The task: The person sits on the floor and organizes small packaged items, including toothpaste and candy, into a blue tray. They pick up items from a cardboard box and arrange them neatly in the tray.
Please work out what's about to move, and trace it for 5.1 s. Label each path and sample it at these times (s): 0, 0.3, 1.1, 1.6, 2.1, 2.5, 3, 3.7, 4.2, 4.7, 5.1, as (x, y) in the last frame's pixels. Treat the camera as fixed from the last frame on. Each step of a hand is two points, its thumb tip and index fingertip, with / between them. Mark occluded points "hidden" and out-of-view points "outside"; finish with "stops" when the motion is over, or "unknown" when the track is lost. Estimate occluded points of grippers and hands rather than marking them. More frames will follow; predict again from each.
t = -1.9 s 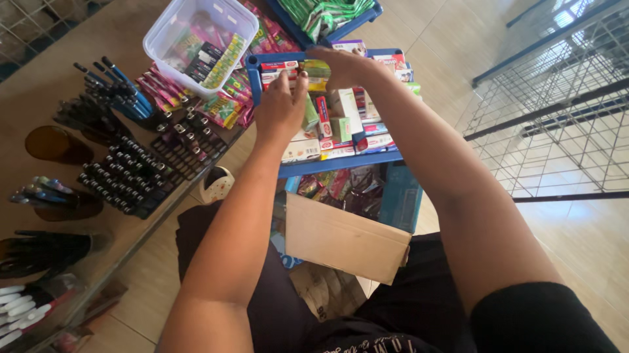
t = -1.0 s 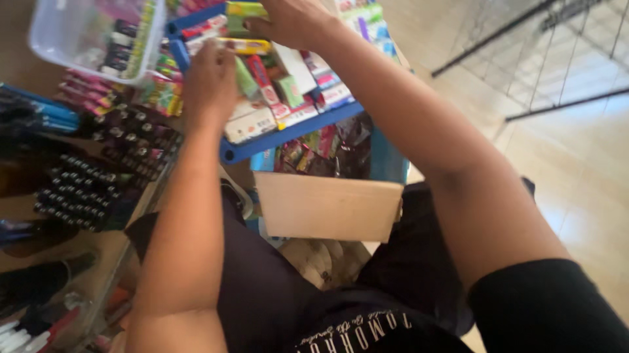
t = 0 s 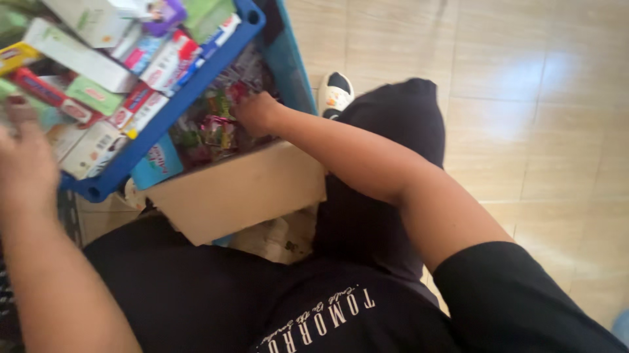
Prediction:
blue plastic tray: (113, 78) (92, 70) hidden hidden hidden (102, 64) (110, 45) (119, 48) (167, 68) (227, 88) (228, 86)
green and white Nuvo soap pack: hidden hidden hidden hidden hidden (289, 116) outside outside outside (340, 18) (334, 1)
right hand: (251, 125)/(245, 115) (212, 132)/(206, 123) (183, 143)/(177, 133) (188, 120)/(183, 108) (200, 132)/(188, 120) (294, 110)/(284, 97) outside outside outside (347, 19)/(336, 19) outside

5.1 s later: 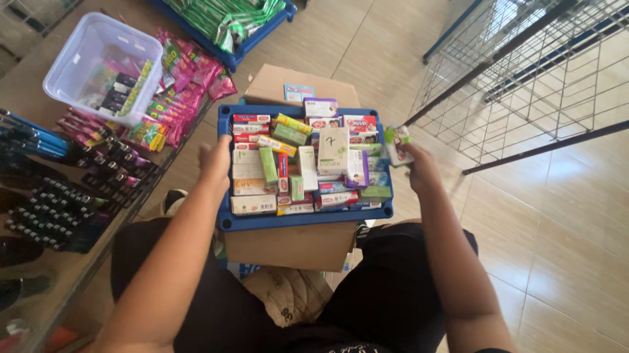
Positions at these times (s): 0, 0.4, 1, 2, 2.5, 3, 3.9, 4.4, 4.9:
green and white Nuvo soap pack: (397, 146) (355, 110) (311, 136) (324, 126) (250, 121) (246, 122) hidden hidden hidden
light blue soap pack: hidden (350, 83) (302, 110) (222, 93) (206, 93) (213, 103) (235, 119) (238, 118) (247, 122)
left hand: (227, 133)/(215, 137) (276, 125)/(275, 114) (310, 130)/(307, 122) (230, 100)/(216, 84) (212, 108)/(199, 91) (216, 115)/(213, 101) (238, 119)/(226, 113) (234, 125)/(229, 118) (236, 127)/(234, 125)
right hand: (404, 145)/(398, 145) (357, 114)/(356, 111) (309, 156)/(317, 134) (330, 137)/(336, 120) (260, 127)/(256, 111) (253, 113)/(249, 99) (256, 129)/(253, 108) (256, 126)/(251, 112) (270, 133)/(269, 122)

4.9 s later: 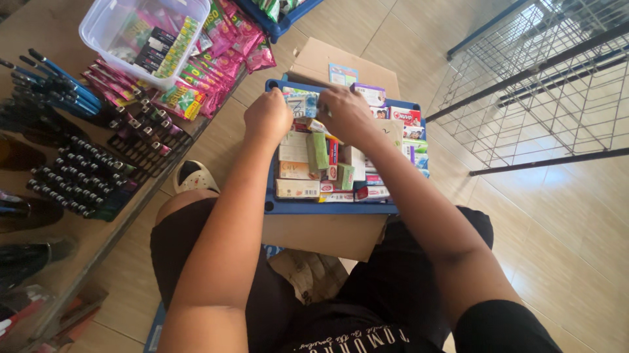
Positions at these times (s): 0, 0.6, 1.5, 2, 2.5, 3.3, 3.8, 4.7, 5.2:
yellow Nuvo soap pack: (320, 127) (327, 127) (303, 124) stops
light green soap box: (317, 150) (317, 150) (317, 150) (315, 151) (297, 82) (283, 83) stops
red Lifebuoy soap pack: (332, 159) (332, 159) (332, 159) (332, 159) (332, 159) (295, 144) (305, 137) stops
green soap box with red label: (345, 176) (345, 176) (345, 176) (345, 176) (345, 176) (345, 176) (341, 171) (308, 168) (307, 166)
left hand: (281, 105)/(277, 102) (282, 105)/(278, 103) (288, 100)/(279, 101) (292, 96)/(280, 97) (310, 75)/(294, 72) (296, 75)/(268, 70) (298, 76)/(270, 66) (301, 80)/(274, 76) (297, 81)/(269, 75)
right hand: (320, 117)/(320, 104) (344, 139)/(334, 123) (315, 125)/(321, 116) (315, 144)/(325, 136) (319, 130)/(332, 117) (297, 140)/(287, 128) (340, 174)/(346, 151) (317, 186)/(313, 156) (343, 118)/(342, 99)

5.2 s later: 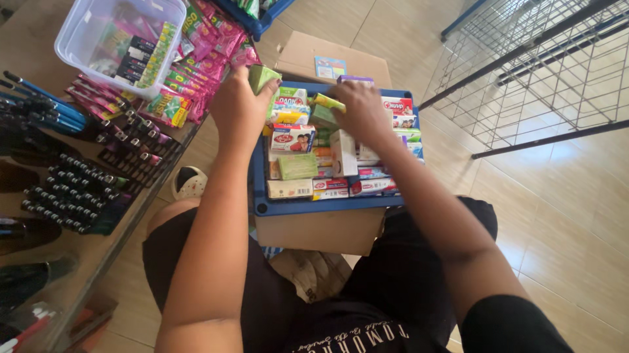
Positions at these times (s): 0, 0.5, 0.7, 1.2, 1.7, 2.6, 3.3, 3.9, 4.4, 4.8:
light green soap box: (263, 81) (270, 79) (272, 77) (273, 78) (274, 77) (256, 64) (248, 62) (250, 65) stops
olive green soap box: (325, 118) (325, 118) (325, 118) (325, 118) (325, 118) (322, 126) (326, 107) (293, 146) stops
purple and white soap pack: (356, 81) (356, 81) (355, 83) (354, 86) (338, 93) (276, 83) (270, 79) (272, 83) stops
left hand: (278, 81)/(249, 77) (283, 79)/(255, 77) (285, 79)/(257, 76) (286, 80)/(258, 75) (287, 80)/(260, 76) (287, 72)/(264, 64) (279, 67)/(255, 60) (282, 70)/(258, 63) (284, 74)/(262, 65) (283, 74)/(263, 67)
right hand: (330, 114)/(327, 95) (326, 99)/(317, 89) (333, 88)/(332, 79) (359, 97)/(359, 76) (351, 100)/(353, 86) (325, 130)/(320, 114) (334, 122)/(329, 97) (301, 153)/(292, 129) (303, 184)/(304, 164) (310, 169)/(300, 161)

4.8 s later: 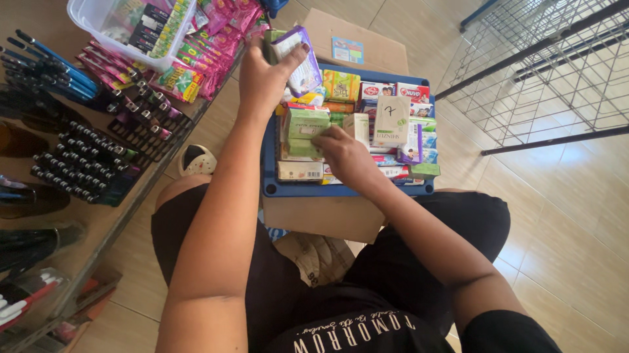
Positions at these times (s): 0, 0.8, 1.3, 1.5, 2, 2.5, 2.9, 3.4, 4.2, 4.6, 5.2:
yellow-green patterned soap pack: (341, 85) (341, 85) (341, 85) (341, 85) (341, 85) (341, 85) (341, 85) (336, 85) (334, 70) (315, 74) (316, 80)
light green soap box: (273, 41) (274, 40) (273, 40) (272, 40) (272, 41) (272, 43) (275, 44) (273, 44) (264, 31) (255, 28) (260, 28)
olive green soap box: (308, 124) (304, 124) (308, 132) (302, 136) (296, 141) (303, 135) stops
purple and white soap pack: (297, 61) (298, 61) (296, 60) (296, 61) (295, 62) (296, 62) (298, 63) (298, 64) (292, 50) (286, 44) (289, 46)
left hand: (304, 51)/(283, 43) (305, 50)/(280, 39) (304, 48)/(280, 40) (304, 48)/(280, 39) (302, 49)/(282, 42) (303, 51)/(282, 44) (305, 53)/(285, 42) (305, 53)/(284, 39) (298, 39)/(277, 34) (289, 33)/(270, 27) (293, 34)/(274, 30)
right hand: (323, 152)/(313, 143) (306, 156)/(308, 114) (305, 158)/(305, 121) (304, 160)/(299, 124) (302, 156)/(298, 126) (328, 139)/(329, 118) (348, 138)/(369, 118) (341, 103)/(344, 71) (334, 72)/(337, 52) (314, 73)/(311, 53) (322, 73)/(323, 53)

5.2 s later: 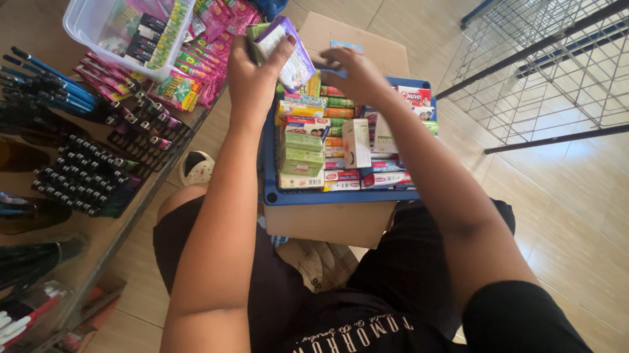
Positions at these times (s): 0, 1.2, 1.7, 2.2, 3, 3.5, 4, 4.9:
light green soap box: (257, 37) (265, 46) (265, 44) (265, 42) (266, 44) (267, 48) (263, 46) (271, 46)
purple and white soap pack: (286, 54) (292, 63) (292, 61) (293, 59) (293, 61) (294, 66) (291, 62) (296, 64)
white Garnier box marked 7: (384, 135) (351, 82) (345, 86) (345, 84) (344, 88) (344, 88) (344, 88) hidden
white box with pink picture: (356, 143) (356, 143) (356, 143) (356, 143) (356, 143) (355, 131) (353, 92) (337, 85)
left hand: (290, 42)/(271, 38) (298, 51)/(276, 44) (298, 49)/(278, 42) (298, 48)/(279, 43) (299, 50)/(280, 46) (301, 53)/(279, 46) (297, 52)/(277, 46) (302, 53)/(282, 47)
right hand: (321, 78)/(322, 58) (351, 82)/(349, 62) (351, 80)/(344, 71) (348, 80)/(340, 72) (352, 94)/(364, 84) (359, 128)/(366, 101) (362, 88)/(347, 69) (340, 112)/(335, 61)

